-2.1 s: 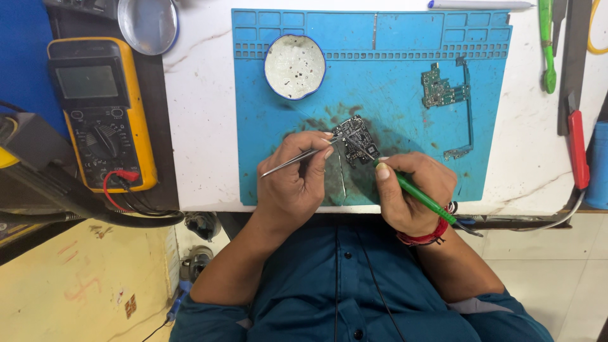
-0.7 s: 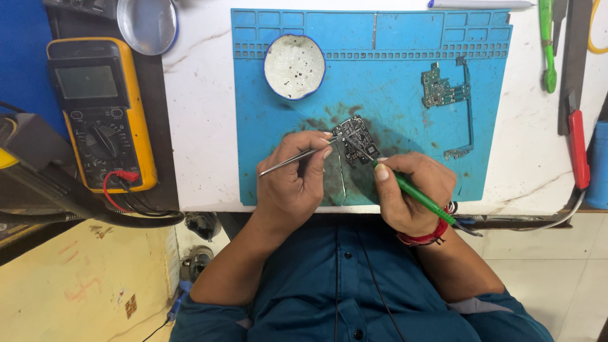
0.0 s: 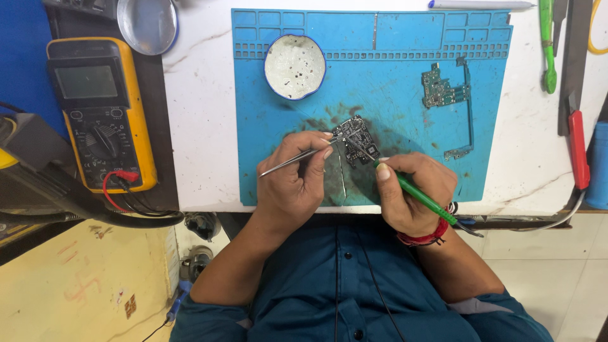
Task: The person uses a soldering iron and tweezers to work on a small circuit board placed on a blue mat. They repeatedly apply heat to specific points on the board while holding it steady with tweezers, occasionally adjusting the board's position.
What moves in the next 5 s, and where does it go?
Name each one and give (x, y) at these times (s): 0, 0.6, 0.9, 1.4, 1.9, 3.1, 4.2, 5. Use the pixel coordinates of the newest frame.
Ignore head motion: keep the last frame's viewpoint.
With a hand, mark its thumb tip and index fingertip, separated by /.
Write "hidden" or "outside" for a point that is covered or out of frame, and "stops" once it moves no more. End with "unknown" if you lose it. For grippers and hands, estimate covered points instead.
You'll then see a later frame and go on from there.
green soldering iron: (411, 189) (411, 189) (413, 188) (412, 188) (411, 187) (411, 188) (414, 185) (495, 124)
metal tweezers: (298, 157) (299, 157) (299, 157) (299, 157) (299, 157) (299, 158) (271, 145) (270, 85)
small black circuit board: (356, 141) (357, 139) (356, 140) (357, 141) (356, 140) (355, 140) (371, 186) (371, 186)
left hand: (327, 148)/(321, 142) (327, 147)/(321, 142) (327, 148)/(321, 142) (327, 148)/(321, 142) (327, 148)/(321, 143) (328, 148)/(322, 143) (300, 137)/(294, 128) (304, 86)/(300, 72)
right hand: (381, 163)/(387, 165) (382, 163)/(387, 165) (386, 161)/(390, 163) (384, 161)/(389, 163) (383, 161)/(387, 163) (383, 161)/(387, 163) (389, 160)/(391, 149) (471, 118)/(498, 88)

